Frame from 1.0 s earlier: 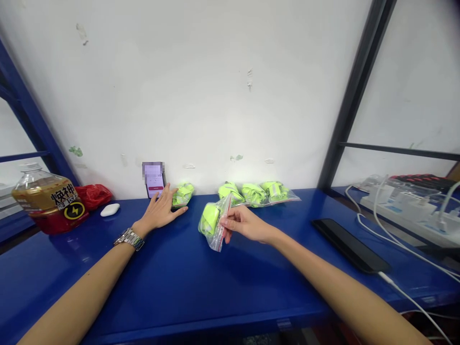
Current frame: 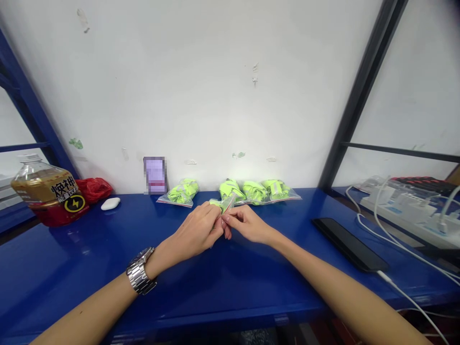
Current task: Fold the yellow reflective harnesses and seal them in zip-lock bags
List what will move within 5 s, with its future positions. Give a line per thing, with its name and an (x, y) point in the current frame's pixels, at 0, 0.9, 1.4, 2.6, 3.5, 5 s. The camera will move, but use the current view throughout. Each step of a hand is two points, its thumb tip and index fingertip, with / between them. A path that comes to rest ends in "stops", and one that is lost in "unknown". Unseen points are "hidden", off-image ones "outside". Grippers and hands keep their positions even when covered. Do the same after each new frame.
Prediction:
yellow reflective harness with black buckle: (218, 207) (219, 210) (211, 216) (223, 213) (223, 233) (250, 200)
clear zip-lock bag: (226, 207) (223, 210) (215, 219) (187, 204) (202, 197) (202, 197)
left hand: (223, 222)/(218, 230) (203, 207)/(201, 215) (199, 201)/(196, 199) (162, 189)/(164, 187) (215, 180)/(214, 174) (197, 226)/(205, 220)
right hand: (221, 216)/(223, 232) (238, 208)/(236, 207) (223, 230)/(218, 220) (247, 219)/(252, 213) (267, 216)/(250, 217) (299, 169)/(306, 172)

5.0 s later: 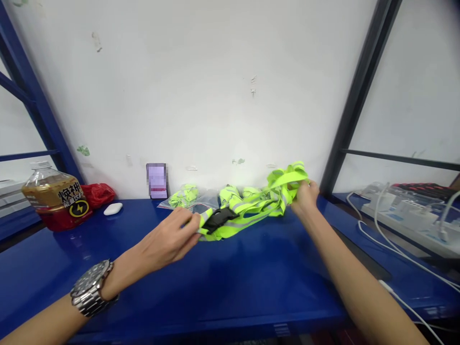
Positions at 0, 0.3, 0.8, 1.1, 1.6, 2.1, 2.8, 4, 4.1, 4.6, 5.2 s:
yellow reflective harness with black buckle: (248, 206) (234, 186) (229, 193) (231, 208) (233, 214) (237, 217) (231, 211) stops
left hand: (196, 231)/(203, 226) (174, 192)/(171, 193) (208, 212)/(216, 207) (201, 233)/(218, 224) (219, 238)/(219, 219) (212, 233)/(208, 233) (211, 246)/(209, 234) (212, 236)/(217, 215) (209, 234)/(214, 212) (210, 233)/(214, 212) (222, 243)/(221, 223)
right hand: (297, 176)/(303, 179) (296, 174)/(301, 178) (250, 181)/(247, 176) (238, 238)/(228, 219) (241, 230)/(243, 229) (246, 223)/(257, 224) (225, 245)/(225, 232) (230, 233)/(223, 210) (237, 227)/(229, 209) (233, 232)/(227, 210) (231, 231)/(225, 207)

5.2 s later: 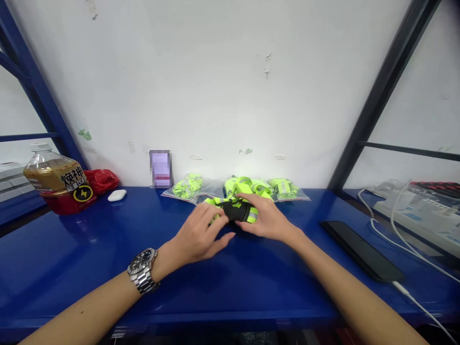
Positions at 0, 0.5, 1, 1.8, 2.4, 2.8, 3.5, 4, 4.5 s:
yellow reflective harness with black buckle: (236, 202) (238, 199) (235, 184) (237, 196) (236, 205) (242, 210) stops
left hand: (229, 235)/(228, 214) (235, 203)/(238, 202) (234, 165)/(231, 165) (243, 196)/(236, 190) (217, 210)/(216, 210) (211, 239)/(226, 232) (247, 252)/(251, 236) (243, 254)/(241, 234) (233, 248)/(232, 232)
right hand: (239, 223)/(232, 197) (244, 214)/(245, 195) (246, 214)/(241, 210) (263, 182)/(263, 184) (251, 217)/(247, 220) (250, 239)/(232, 232) (244, 252)/(229, 234) (234, 229)/(231, 228) (235, 237)/(231, 231)

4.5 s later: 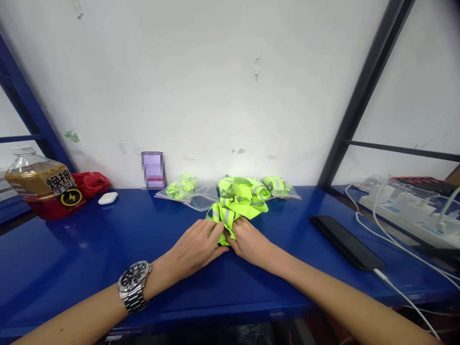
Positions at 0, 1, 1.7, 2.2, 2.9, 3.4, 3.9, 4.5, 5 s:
yellow reflective harness with black buckle: (235, 207) (227, 210) stops
left hand: (225, 246)/(225, 230) (222, 248)/(229, 229) (215, 224)/(216, 230) (217, 226)/(212, 230) (218, 257)/(224, 227) (218, 240)/(220, 230) (215, 248)/(220, 225) (219, 242)/(222, 210) (216, 228)/(220, 222)
right hand: (228, 235)/(224, 229) (231, 247)/(225, 230) (225, 225)/(226, 235) (227, 225)/(228, 217) (227, 225)/(232, 232) (227, 247)/(224, 228) (227, 232)/(229, 230) (229, 226)/(229, 226) (225, 240)/(227, 226)

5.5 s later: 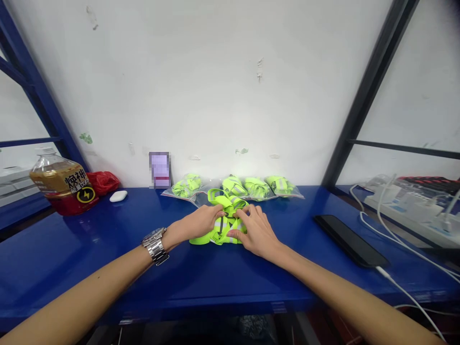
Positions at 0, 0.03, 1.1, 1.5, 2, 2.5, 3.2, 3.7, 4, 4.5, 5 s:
yellow reflective harness with black buckle: (223, 219) (223, 219) (226, 216) (225, 212) (224, 219) (221, 221) (219, 218) (220, 219) (222, 230) (223, 224) (227, 226)
left hand: (224, 213)/(220, 221) (224, 213)/(220, 220) (226, 244)/(227, 224) (227, 232)/(226, 218) (224, 232)/(226, 226) (226, 214)/(222, 209) (221, 208)/(217, 212) (224, 232)/(221, 223) (225, 222)/(220, 227) (224, 206)/(223, 211) (227, 246)/(226, 211)
right hand: (229, 232)/(234, 220) (228, 233)/(233, 221) (229, 227)/(233, 228) (228, 233)/(228, 221) (230, 229)/(234, 232) (229, 216)/(234, 208) (222, 234)/(224, 216) (221, 225)/(228, 229) (220, 218)/(232, 229) (223, 207)/(226, 210) (226, 210)/(230, 214)

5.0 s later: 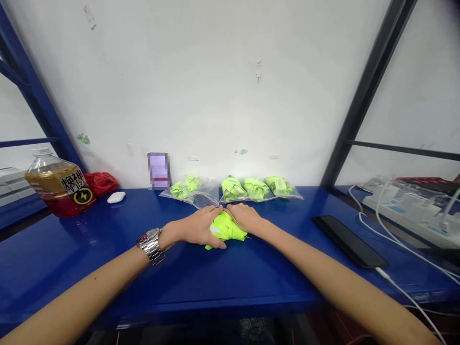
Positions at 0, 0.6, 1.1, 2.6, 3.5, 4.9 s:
yellow reflective harness with black buckle: (226, 227) (222, 224) (220, 218) (227, 203) (231, 195) (216, 193)
left hand: (226, 247)/(225, 212) (215, 243)/(224, 216) (214, 231)/(219, 206) (218, 190)/(230, 175) (218, 186)/(226, 184) (222, 193)/(214, 185)
right hand: (224, 210)/(229, 215) (216, 237)/(215, 203) (222, 233)/(215, 202) (220, 215)/(225, 190) (225, 209)/(236, 184) (230, 206)/(238, 177)

